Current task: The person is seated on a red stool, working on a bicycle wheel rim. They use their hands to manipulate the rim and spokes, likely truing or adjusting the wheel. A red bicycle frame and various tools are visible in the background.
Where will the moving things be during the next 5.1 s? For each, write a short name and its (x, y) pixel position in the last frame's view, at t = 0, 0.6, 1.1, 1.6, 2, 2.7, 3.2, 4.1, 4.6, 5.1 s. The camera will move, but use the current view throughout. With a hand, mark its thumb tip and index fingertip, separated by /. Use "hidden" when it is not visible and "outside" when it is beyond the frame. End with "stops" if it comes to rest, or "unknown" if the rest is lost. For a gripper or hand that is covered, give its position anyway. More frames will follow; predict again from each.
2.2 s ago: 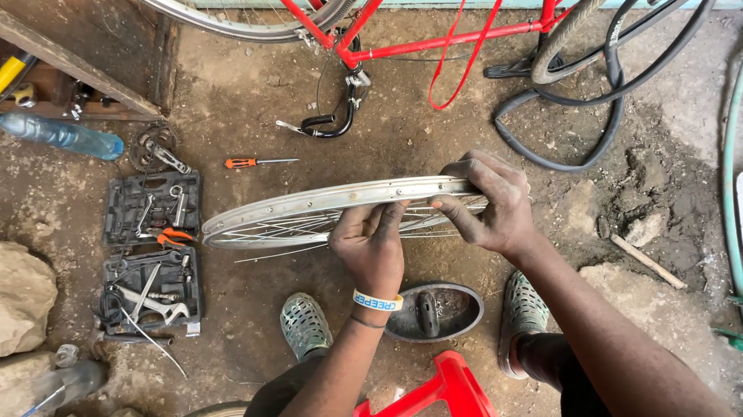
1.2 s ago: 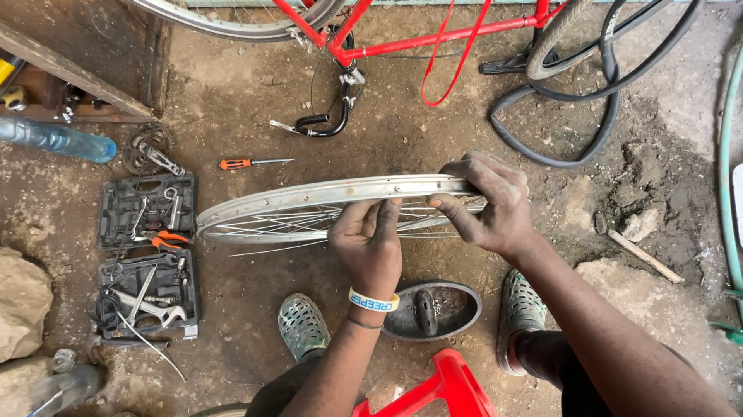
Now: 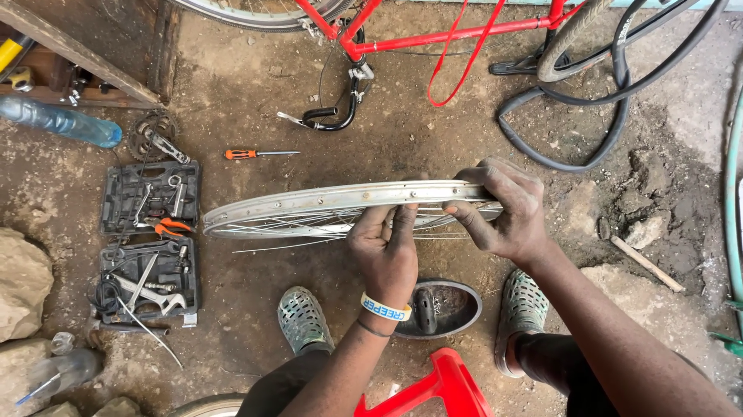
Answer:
silver spoked bicycle wheel without tire: (360, 210) (357, 210) (359, 210) (359, 211) (363, 207) (368, 205) (374, 209) (410, 237) (414, 243) (415, 249)
left hand: (415, 199)/(413, 188) (411, 209)/(399, 196) (405, 210)/(399, 196) (412, 211)/(405, 198) (418, 201)/(418, 187) (410, 212)/(417, 198) (412, 210)/(440, 201) (434, 238)/(455, 229) (438, 237)/(457, 228) (446, 242)/(464, 240)
right hand: (443, 206)/(454, 186) (438, 210)/(450, 191) (441, 212)/(451, 192) (443, 212)/(453, 193) (448, 209)/(458, 192) (456, 209)/(465, 193) (486, 198)/(475, 190) (485, 223)/(446, 225) (492, 216)/(440, 216) (488, 221)/(447, 216)

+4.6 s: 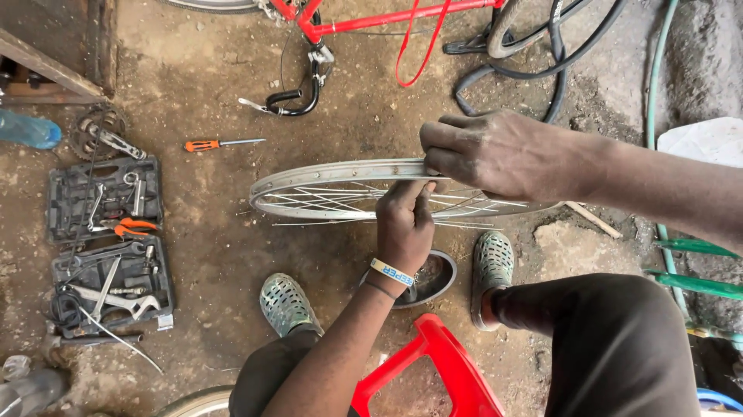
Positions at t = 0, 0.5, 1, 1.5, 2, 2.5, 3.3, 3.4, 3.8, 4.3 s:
silver spoked bicycle wheel without tire: (404, 192) (405, 198) (406, 186) (428, 185) (429, 191) (436, 192) (413, 184) (413, 184) (427, 174) (429, 178)
left hand: (424, 187)/(441, 175) (432, 188)/(448, 185) (432, 172)/(438, 171) (459, 171)/(438, 198) (446, 174)/(442, 204) (438, 193)/(435, 195) (443, 189)/(457, 177) (444, 185)/(454, 179) (412, 183)/(427, 187) (465, 201)/(460, 196)
right hand: (472, 158)/(427, 163) (468, 164)/(432, 164) (443, 295)/(440, 293) (449, 258)/(445, 248) (564, 174)/(589, 144) (558, 154)/(533, 155) (505, 182)/(513, 161) (500, 182)/(516, 172) (507, 171)/(524, 166) (496, 170)/(514, 162)

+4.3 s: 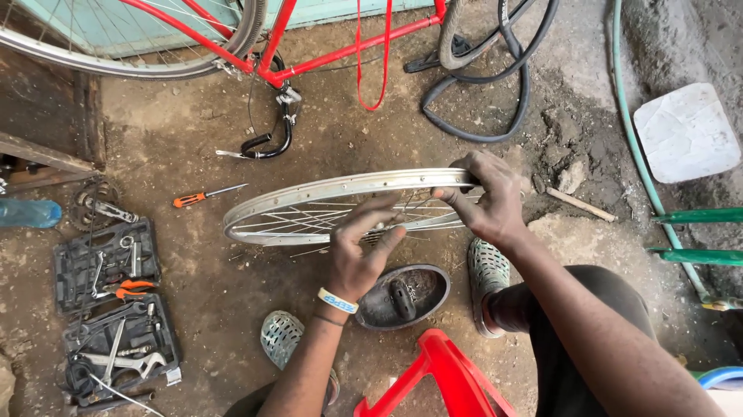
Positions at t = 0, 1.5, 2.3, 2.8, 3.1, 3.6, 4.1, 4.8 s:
silver spoked bicycle wheel without tire: (369, 208) (379, 195) (369, 196) (366, 198) (371, 191) (365, 196) (348, 197) (369, 196)
left hand: (403, 227)/(402, 221) (276, 201)/(278, 198) (423, 206)/(413, 176) (396, 201)/(396, 180) (360, 203)/(358, 192) (388, 195)/(401, 195) (382, 191)/(394, 191) (377, 194)/(389, 191)
right hand: (434, 190)/(451, 179) (495, 137)/(470, 143) (477, 150)/(462, 151) (435, 182)/(444, 162) (443, 170)/(451, 153) (440, 176)/(448, 157) (454, 161)/(442, 149) (413, 154)/(387, 161)

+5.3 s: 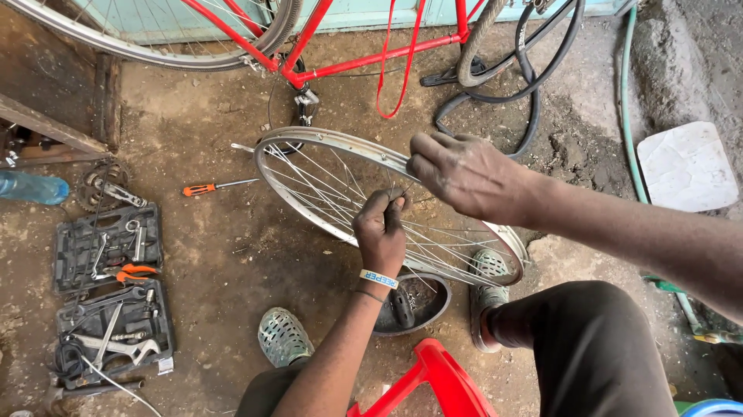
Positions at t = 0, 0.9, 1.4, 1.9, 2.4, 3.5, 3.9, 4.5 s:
silver spoked bicycle wheel without tire: (390, 206) (394, 219) (393, 217) (391, 218) (385, 218) (374, 226) (384, 221) (385, 223)
left hand: (398, 197)/(409, 194) (411, 209)/(422, 206) (412, 209)/(422, 205) (410, 209)/(420, 204) (409, 207)/(418, 204) (401, 207)/(408, 210) (399, 208)/(406, 210) (405, 205)/(411, 201)
right hand: (451, 170)/(411, 165) (450, 179)/(404, 181) (440, 180)/(415, 189) (437, 182)/(405, 184) (434, 188)/(403, 191) (425, 187)/(400, 193) (410, 193)/(389, 192) (433, 185)/(397, 191)

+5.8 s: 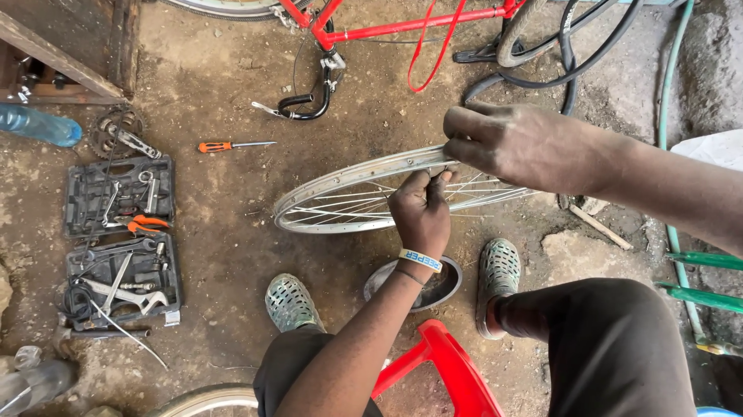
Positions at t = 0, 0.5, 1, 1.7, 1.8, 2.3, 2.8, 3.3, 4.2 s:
silver spoked bicycle wheel without tire: (412, 189) (419, 188) (412, 189) (403, 195) (402, 197) (400, 192) (397, 193) (394, 194) (385, 191)
left hand: (444, 173)/(453, 167) (447, 171)/(455, 167) (443, 175)/(451, 181) (437, 182)/(443, 182) (436, 182)/(442, 182) (430, 173)/(438, 169) (430, 171)/(438, 169) (430, 171)/(438, 169) (423, 176)/(433, 173)
right hand: (483, 140)/(446, 145) (476, 148)/(454, 147) (470, 153)/(457, 157) (467, 151)/(435, 153) (466, 151)/(434, 153) (469, 147)/(436, 151) (467, 143)/(435, 148) (472, 144)/(438, 149) (456, 147)/(426, 149)

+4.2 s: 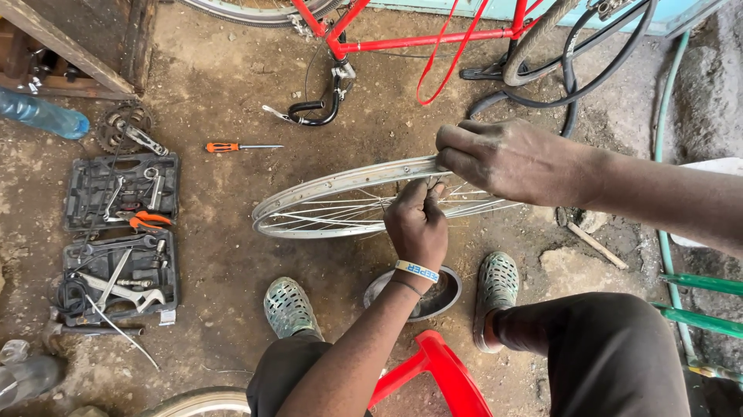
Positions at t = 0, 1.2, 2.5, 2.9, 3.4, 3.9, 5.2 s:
silver spoked bicycle wheel without tire: (397, 197) (391, 194) (388, 194) (393, 170) (409, 167) (419, 164) (414, 150)
left hand: (434, 184)/(444, 182) (432, 180)/(439, 178) (429, 175)/(439, 173) (419, 159)/(434, 155) (413, 157)/(429, 154) (418, 161)/(435, 162) (369, 146)/(381, 144)
right hand: (470, 158)/(441, 159) (467, 153)/(444, 162) (472, 145)/(456, 148) (446, 272)/(448, 268) (454, 296)/(453, 296) (450, 261)/(451, 254) (503, 115)/(508, 105)

